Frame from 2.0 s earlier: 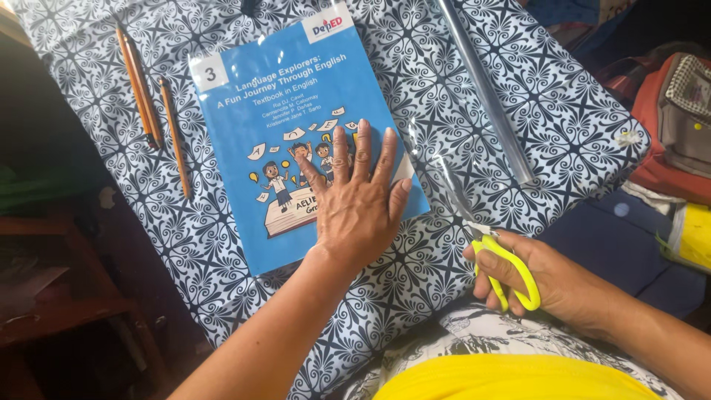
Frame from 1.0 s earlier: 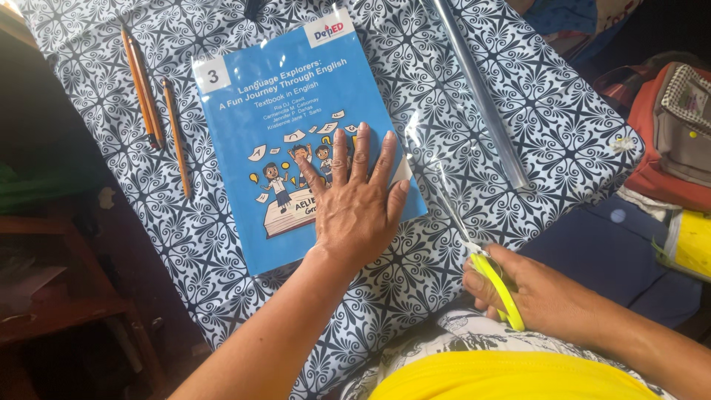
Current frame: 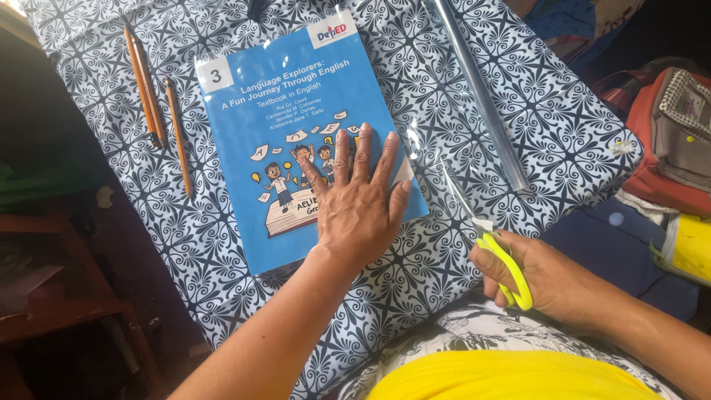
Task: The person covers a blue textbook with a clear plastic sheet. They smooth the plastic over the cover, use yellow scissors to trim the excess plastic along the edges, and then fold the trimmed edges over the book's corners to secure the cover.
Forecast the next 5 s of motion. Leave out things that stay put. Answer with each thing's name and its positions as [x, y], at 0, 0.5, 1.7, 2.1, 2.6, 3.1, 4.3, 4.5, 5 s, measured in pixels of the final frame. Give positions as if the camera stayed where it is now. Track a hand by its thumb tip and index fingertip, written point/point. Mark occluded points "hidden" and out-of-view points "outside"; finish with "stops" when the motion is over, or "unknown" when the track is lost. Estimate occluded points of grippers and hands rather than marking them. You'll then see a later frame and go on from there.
yellow-handled scissors: [487, 241] [478, 226] [469, 211] [461, 197] [453, 179] [444, 169] [430, 117] [424, 108] [418, 91]
right hand: [467, 247]/[475, 267] [458, 240]/[467, 258] [443, 222]/[447, 227] [441, 210]/[450, 224] [428, 198]/[445, 214] [417, 189]/[445, 207] [406, 138]/[439, 157] [400, 128]/[432, 151] [393, 108]/[426, 132]

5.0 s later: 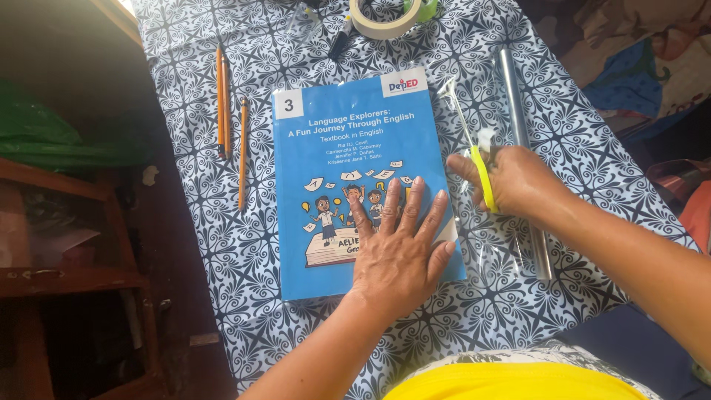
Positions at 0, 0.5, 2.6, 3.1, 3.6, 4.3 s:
blue English textbook: [366, 182] [366, 181] [392, 203] [392, 203] [383, 205] [376, 191]
yellow-handled scissors: [474, 153] [467, 134] [476, 67] [501, 93] stops
clear plastic sheet: [388, 178] [387, 177] [405, 201] [405, 201] [396, 202] [385, 190]
right hand: [447, 165]/[474, 191] [440, 145]/[468, 175] [489, 60]/[496, 49] [477, 170]/[498, 143] [479, 175]/[492, 165] [466, 187]/[472, 182]

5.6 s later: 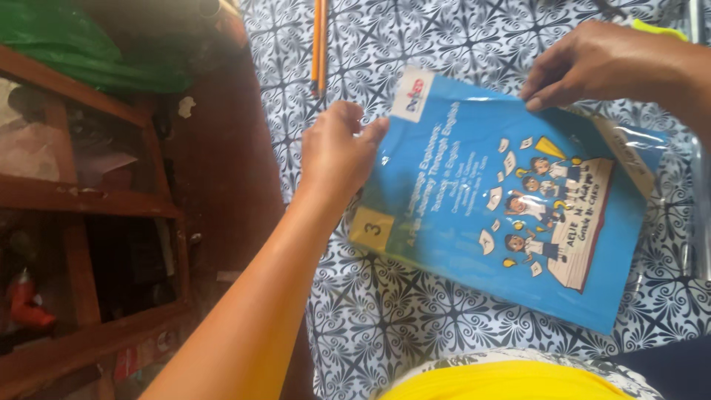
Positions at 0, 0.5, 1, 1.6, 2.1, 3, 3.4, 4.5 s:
blue English textbook: [505, 200] [509, 197] [520, 203] [557, 246] [574, 252] [643, 287] [658, 285] [541, 224]
clear plastic sheet: [511, 191] [516, 188] [528, 196] [567, 239] [586, 245] [660, 284] [686, 287] [549, 218]
left hand: [384, 119]/[357, 112] [391, 121]/[382, 120] [405, 74]/[396, 65] [422, 85]/[430, 63] [425, 116]/[406, 62] [423, 132]/[414, 127] [393, 63]/[400, 84] [470, 83]/[456, 83]
right hand: [535, 108]/[532, 97] [529, 109]/[523, 96] [547, 99]/[550, 79] [578, 119]/[568, 99] [585, 137]/[574, 114] [640, 124]/[666, 29] [666, 148]/[672, 85] [621, 119]/[612, 121]

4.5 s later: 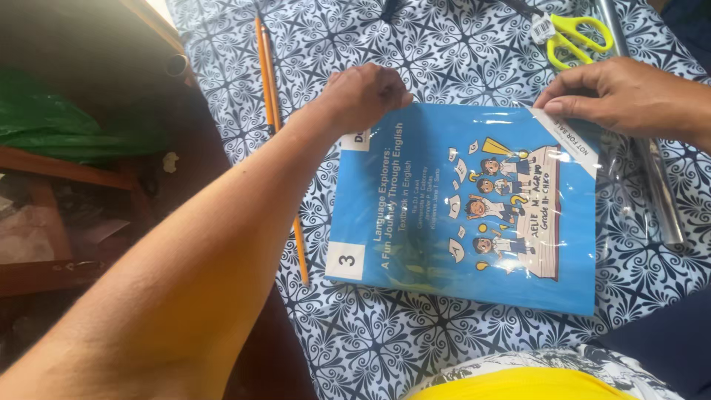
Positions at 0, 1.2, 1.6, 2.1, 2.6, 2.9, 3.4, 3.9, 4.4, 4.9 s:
left hand: [410, 96]/[399, 97] [391, 96]/[362, 103] [390, 93]/[360, 101] [307, 66]/[307, 85] [442, 146]/[429, 103] [444, 144]/[426, 102] [441, 141]/[423, 101] [442, 137]/[427, 101] [373, 126]/[324, 101] [356, 146]/[333, 136]
right hand: [547, 109]/[542, 112] [454, 162]/[455, 120] [504, 144]/[520, 96] [521, 151]/[540, 102] [521, 148]/[538, 100] [527, 144]/[537, 105] [632, 142]/[628, 138] [619, 141]/[622, 141] [609, 145]/[615, 143] [610, 145]/[614, 147]

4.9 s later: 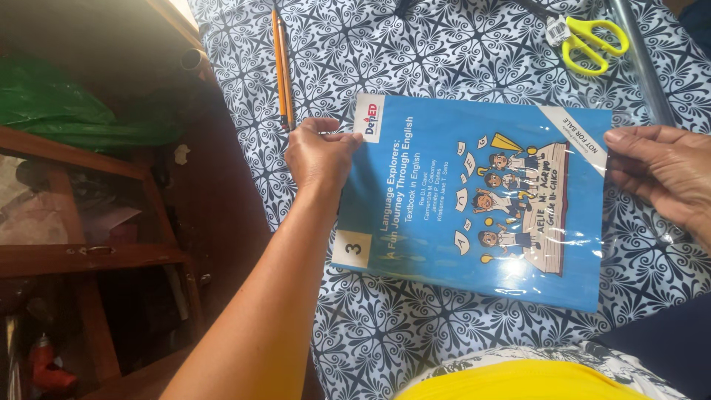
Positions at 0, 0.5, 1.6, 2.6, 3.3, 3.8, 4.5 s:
blue English textbook: [475, 200] [475, 199] [473, 200] [472, 208] [478, 187] [454, 193] [460, 187]
clear plastic sheet: [482, 197] [481, 196] [480, 195] [479, 204] [484, 183] [461, 189] [468, 183]
left hand: [357, 138]/[334, 128] [354, 137]/[337, 127] [354, 118]/[342, 122] [345, 115]/[345, 113] [327, 270]/[300, 252] [498, 177]/[474, 125] [506, 178]/[480, 125]
right hand: [611, 139]/[614, 141] [614, 139]/[615, 138] [614, 121]/[621, 106] [545, 132]/[544, 120] [548, 114]/[550, 102] [561, 93]/[572, 55] [588, 277]/[596, 269]

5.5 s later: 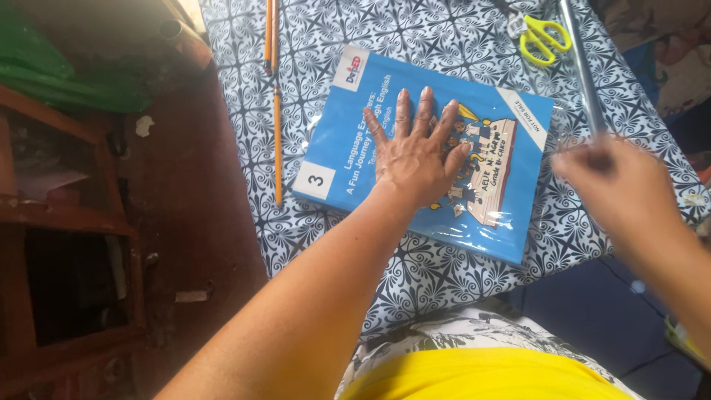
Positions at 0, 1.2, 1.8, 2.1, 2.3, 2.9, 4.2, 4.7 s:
blue English textbook: [428, 153] [419, 184] [423, 179] [416, 175] [417, 176] [413, 199] [418, 194] [410, 207]
clear plastic sheet: [434, 151] [425, 180] [429, 175] [422, 171] [423, 172] [420, 195] [425, 191] [416, 204]
left hand: [466, 145]/[452, 102] [409, 121]/[420, 90] [433, 85]/[424, 84] [420, 87]/[420, 84] [419, 88]/[429, 82] [398, 103]/[413, 99] [395, 126]/[414, 116] [399, 132]/[414, 122]
right hand: [557, 169]/[568, 164] [435, 102]/[433, 100] [440, 110]/[444, 92] [450, 112]/[448, 94] [459, 112]/[455, 102] [449, 118]/[444, 113] [439, 148]/[434, 115] [446, 129]/[451, 110]

